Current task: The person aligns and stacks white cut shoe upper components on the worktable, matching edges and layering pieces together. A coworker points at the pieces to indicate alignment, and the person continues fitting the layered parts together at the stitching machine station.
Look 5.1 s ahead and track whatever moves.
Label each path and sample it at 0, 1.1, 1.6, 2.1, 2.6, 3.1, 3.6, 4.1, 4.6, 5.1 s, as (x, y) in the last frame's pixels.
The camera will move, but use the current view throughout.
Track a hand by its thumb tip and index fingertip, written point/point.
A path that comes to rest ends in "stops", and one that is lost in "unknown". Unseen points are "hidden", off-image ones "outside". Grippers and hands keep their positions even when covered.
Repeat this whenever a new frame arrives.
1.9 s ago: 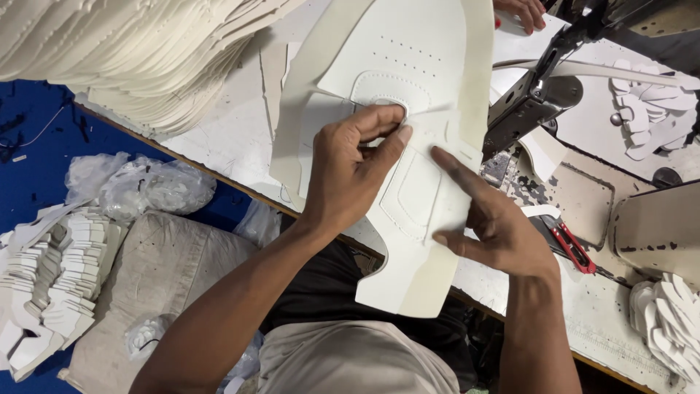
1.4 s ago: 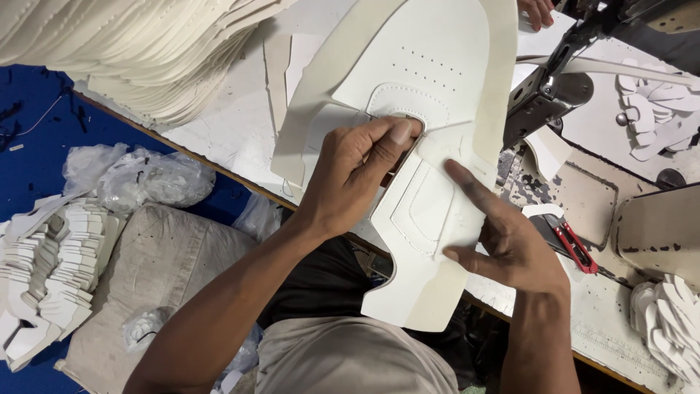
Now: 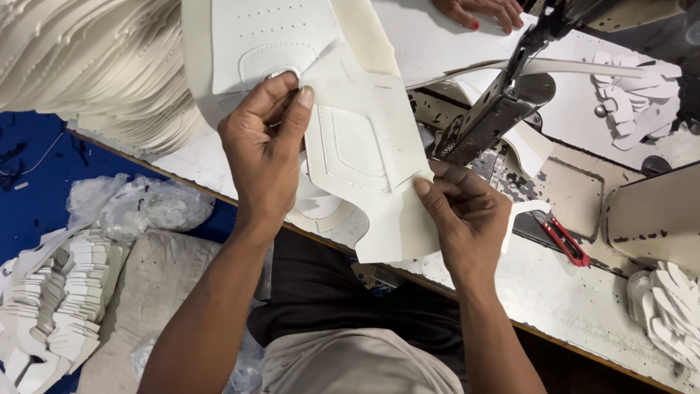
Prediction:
white shoe upper with cream edging: (319, 93) (286, 138) (318, 161) (366, 74) (390, 31) (386, 96) (389, 99) (388, 100) (385, 99) (382, 95)
left hand: (308, 94)/(304, 80) (242, 209)/(228, 205) (399, 109)/(389, 101) unknown
right hand: (418, 186)/(431, 164) (422, 84)/(430, 56) (430, 121)/(426, 94) (533, 212)/(543, 202) (486, 253)/(490, 249) (394, 175)/(386, 157) (384, 78)/(358, 45) (383, 81)/(354, 52) (380, 86)/(351, 53) (378, 84)/(351, 50)

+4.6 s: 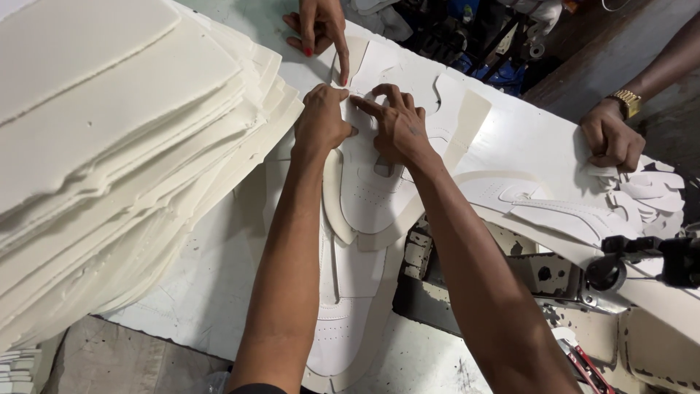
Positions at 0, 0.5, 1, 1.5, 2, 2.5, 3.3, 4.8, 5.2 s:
left hand: (353, 134)/(344, 93) (354, 157)/(345, 95) (353, 153)/(340, 89) (355, 153)/(341, 90) (354, 154)/(342, 91) (356, 152)/(344, 90) (346, 145)/(348, 146) (352, 146)/(342, 143) (352, 148)/(339, 142)
right hand: (387, 138)/(355, 99) (384, 135)/(354, 96) (405, 178)/(387, 149) (401, 197)/(375, 157) (388, 187)/(376, 159) (370, 165)/(376, 160) (375, 178)/(365, 155) (398, 184)/(361, 159) (397, 180)/(362, 159)

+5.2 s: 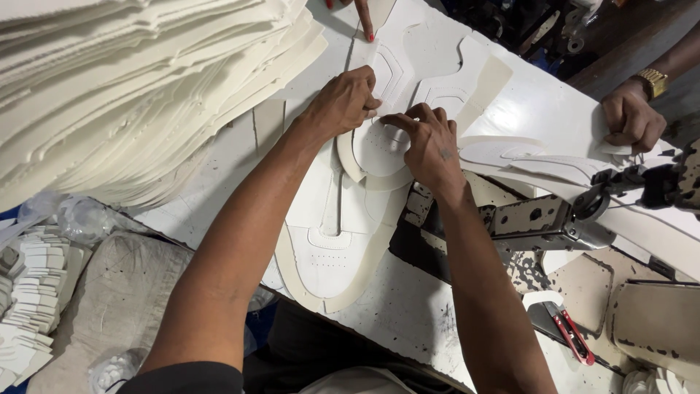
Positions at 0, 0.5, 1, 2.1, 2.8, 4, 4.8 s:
left hand: (379, 109)/(366, 103) (378, 103)/(367, 102) (379, 102)/(365, 101) (370, 102)/(363, 97) (372, 98)/(366, 98) (369, 106)/(365, 101) (363, 107)/(371, 79)
right hand: (419, 144)/(387, 120) (415, 142)/(385, 116) (417, 138)/(390, 118) (413, 106)/(388, 98) (419, 250)/(403, 230) (377, 148)/(384, 111) (380, 147)/(389, 108)

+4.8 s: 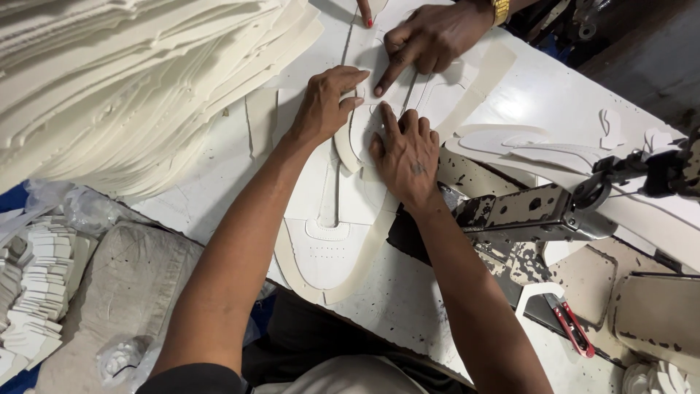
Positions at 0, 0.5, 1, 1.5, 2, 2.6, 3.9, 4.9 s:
left hand: (360, 100)/(367, 72) (361, 102)/(364, 80) (356, 86)/(363, 69) (362, 90)/(364, 73) (358, 104)/(372, 87) (351, 102)/(373, 99) (356, 112)/(373, 98) (359, 115)/(378, 99)

